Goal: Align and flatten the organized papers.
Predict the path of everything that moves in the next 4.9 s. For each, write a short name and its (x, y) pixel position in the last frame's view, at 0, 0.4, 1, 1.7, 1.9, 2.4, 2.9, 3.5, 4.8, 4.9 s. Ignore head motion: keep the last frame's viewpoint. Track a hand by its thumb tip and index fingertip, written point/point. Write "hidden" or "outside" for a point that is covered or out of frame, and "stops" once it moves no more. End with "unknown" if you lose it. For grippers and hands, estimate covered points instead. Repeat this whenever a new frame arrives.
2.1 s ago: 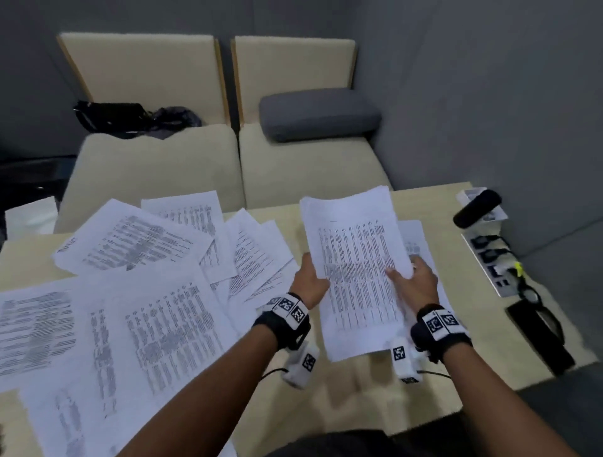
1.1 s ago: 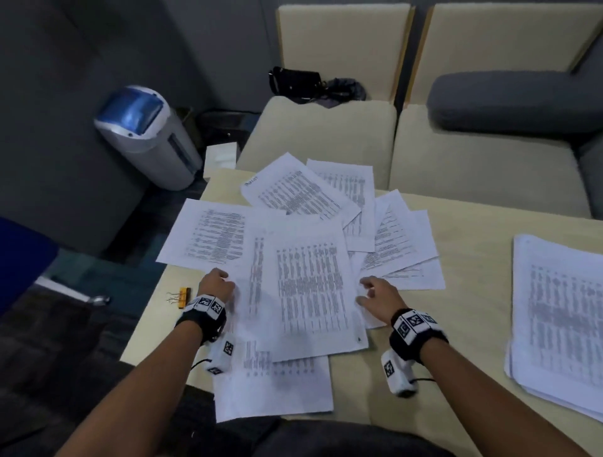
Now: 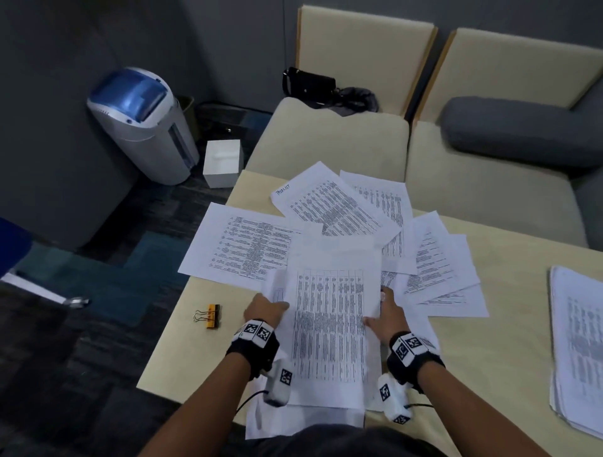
stack of printed papers: (330, 320) (340, 328) (336, 310) (355, 256) (342, 244) (288, 225) (326, 235) (220, 224) (332, 209) (337, 222)
left hand: (286, 304)/(266, 303) (299, 308)/(292, 296) (317, 314)/(304, 305) (335, 269)/(332, 255) (313, 247)/(313, 252) (274, 225)/(262, 229) (300, 226)/(298, 228) (213, 237)/(203, 240) (309, 205)/(306, 203) (314, 219)/(312, 220)
right hand: (362, 320)/(379, 293) (370, 330)/(375, 321) (360, 315)/(369, 301) (372, 290)/(378, 273) (398, 306)/(399, 292) (421, 233)/(425, 225) (386, 201)/(393, 188) (395, 201)/(396, 192) (383, 218)/(378, 213) (384, 222)/(375, 230)

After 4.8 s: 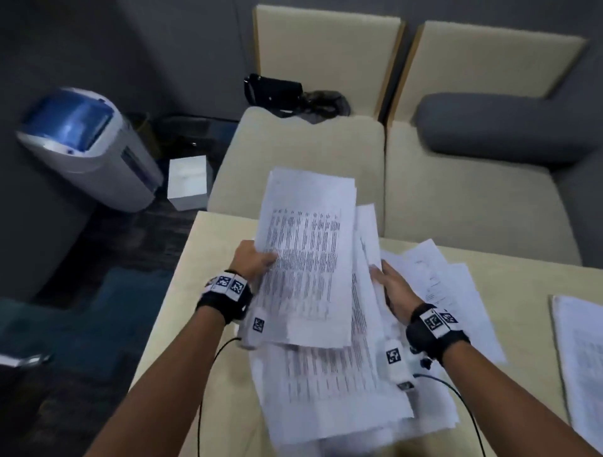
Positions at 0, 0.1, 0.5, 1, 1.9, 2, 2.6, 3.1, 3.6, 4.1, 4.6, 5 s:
stack of printed papers: (304, 256) (312, 268) (298, 272) (282, 283) (392, 257) (384, 279) (373, 281) (298, 296) (353, 346) (396, 340) (415, 339) (438, 365)
left hand: (276, 258)/(272, 255) (283, 272)/(282, 271) (274, 273)/(267, 274) (270, 286)/(273, 283) (343, 277)/(342, 254) (347, 288)/(347, 264) (352, 281)/(345, 276) (268, 294)/(259, 302) (314, 337)/(308, 343) (375, 302)/(370, 278) (388, 325)/(379, 298) (417, 347)/(396, 330)
right hand: (364, 268)/(358, 259) (365, 274)/(356, 276) (381, 315)/(382, 299) (450, 274)/(434, 252) (420, 292)/(429, 250) (410, 299)/(421, 261) (396, 292)/(404, 278) (455, 336)/(453, 329) (432, 347)/(436, 350) (458, 351)/(495, 360) (433, 363)/(443, 352) (455, 384)/(478, 379)

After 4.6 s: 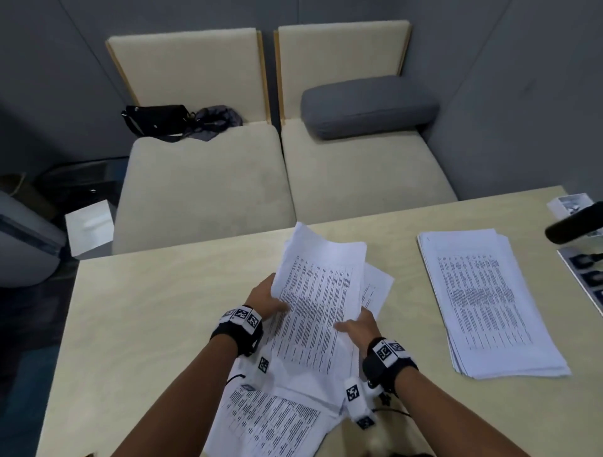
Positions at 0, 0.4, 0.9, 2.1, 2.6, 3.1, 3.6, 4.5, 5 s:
stack of printed papers: (316, 311) (340, 326) (338, 292) (383, 326) (360, 323) (329, 295) (325, 291) (423, 293) (398, 317)
left hand: (289, 307)/(279, 286) (317, 317)/(300, 309) (312, 290)/(305, 277) (238, 306)/(240, 287) (327, 320)/(296, 281) (314, 312)/(301, 289) (302, 282)/(292, 267) (289, 384)/(280, 374) (242, 327)/(237, 310)
right hand: (333, 326)/(343, 313) (356, 336)/(377, 325) (364, 288)/(373, 273) (410, 318)/(430, 289) (425, 297)/(395, 283) (356, 334)/(369, 264) (346, 294)/(353, 278) (439, 319)/(453, 315) (425, 327)/(435, 314)

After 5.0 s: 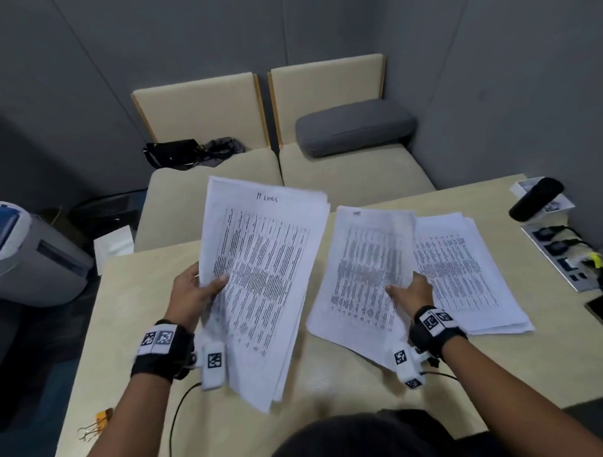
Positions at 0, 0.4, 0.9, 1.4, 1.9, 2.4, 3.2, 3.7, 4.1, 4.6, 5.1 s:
stack of printed papers: (366, 281) (322, 291) (317, 223) (311, 258) (332, 260) (396, 250) (424, 274) (368, 300) (315, 250) (292, 264) (291, 255)
left hand: (228, 279)/(225, 268) (294, 292)/(279, 288) (290, 247)/(280, 230) (288, 258)/(283, 241) (307, 254)/(308, 244) (370, 247)/(360, 257) (412, 268)/(384, 269) (348, 287)/(340, 279) (295, 266)/(283, 251) (261, 254)/(254, 246) (270, 260)/(260, 245)
right hand: (387, 286)/(397, 277) (348, 283)/(346, 280) (338, 250)/(344, 233) (328, 255)/(338, 221) (335, 236)/(329, 236) (495, 211)/(497, 193) (452, 263)/(454, 255) (390, 301)/(393, 285) (340, 261)/(345, 248) (313, 252)/(326, 227) (312, 256)/(319, 253)

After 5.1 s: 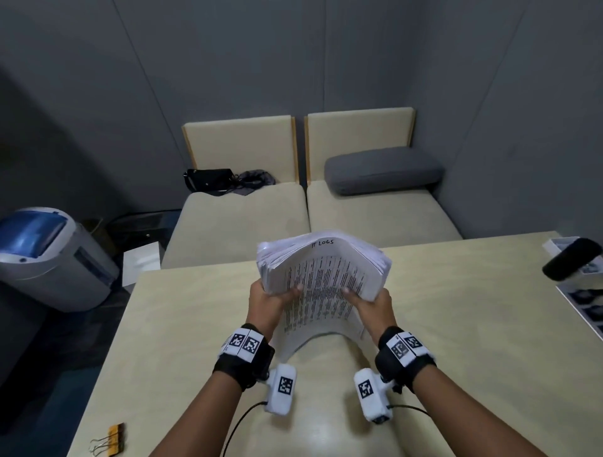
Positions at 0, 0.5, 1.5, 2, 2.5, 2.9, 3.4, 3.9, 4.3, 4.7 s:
stack of printed papers: (322, 287) (322, 295) (318, 300) (325, 311) stops
left hand: (302, 289)/(294, 274) (298, 285)/(292, 270) (261, 304)/(254, 285) (282, 323)/(275, 308) (283, 322)/(276, 310) (283, 300)/(275, 292) (260, 276)/(254, 303) (260, 286)/(260, 300) (260, 284)/(260, 300) (286, 313)/(274, 304)
right hand: (341, 291)/(349, 288) (343, 279)/(372, 248) (370, 289)/(376, 269) (370, 330)/(375, 299) (368, 315)/(375, 309) (376, 320)/(381, 304) (368, 314)/(376, 302) (383, 288)/(380, 296) (380, 284)/(379, 294) (378, 294)/(384, 282)

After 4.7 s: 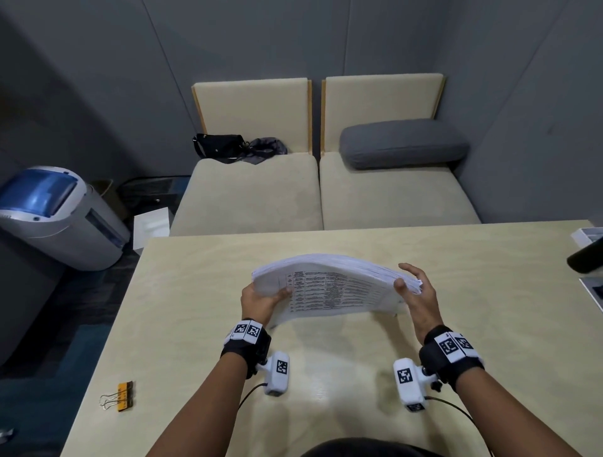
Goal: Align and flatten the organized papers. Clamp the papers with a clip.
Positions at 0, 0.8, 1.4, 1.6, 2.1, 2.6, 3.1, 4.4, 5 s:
stack of printed papers: (332, 286) (323, 303) (335, 285) (343, 284) (332, 283) (332, 277) (329, 276) (335, 370) (334, 368)
left hand: (292, 289)/(280, 280) (283, 313)/(272, 305) (298, 262)/(294, 240) (304, 262)/(302, 243) (306, 257)/(289, 246) (287, 232)/(288, 247) (284, 225)/(279, 255) (316, 328)/(302, 332) (127, 373)/(100, 385)
right hand: (391, 277)/(397, 265) (378, 299)/(385, 293) (362, 247)/(374, 233) (366, 262)/(367, 243) (352, 275)/(360, 261) (362, 258)/(359, 254) (354, 248)/(356, 246) (351, 296)/(350, 295) (343, 302)/(344, 299)

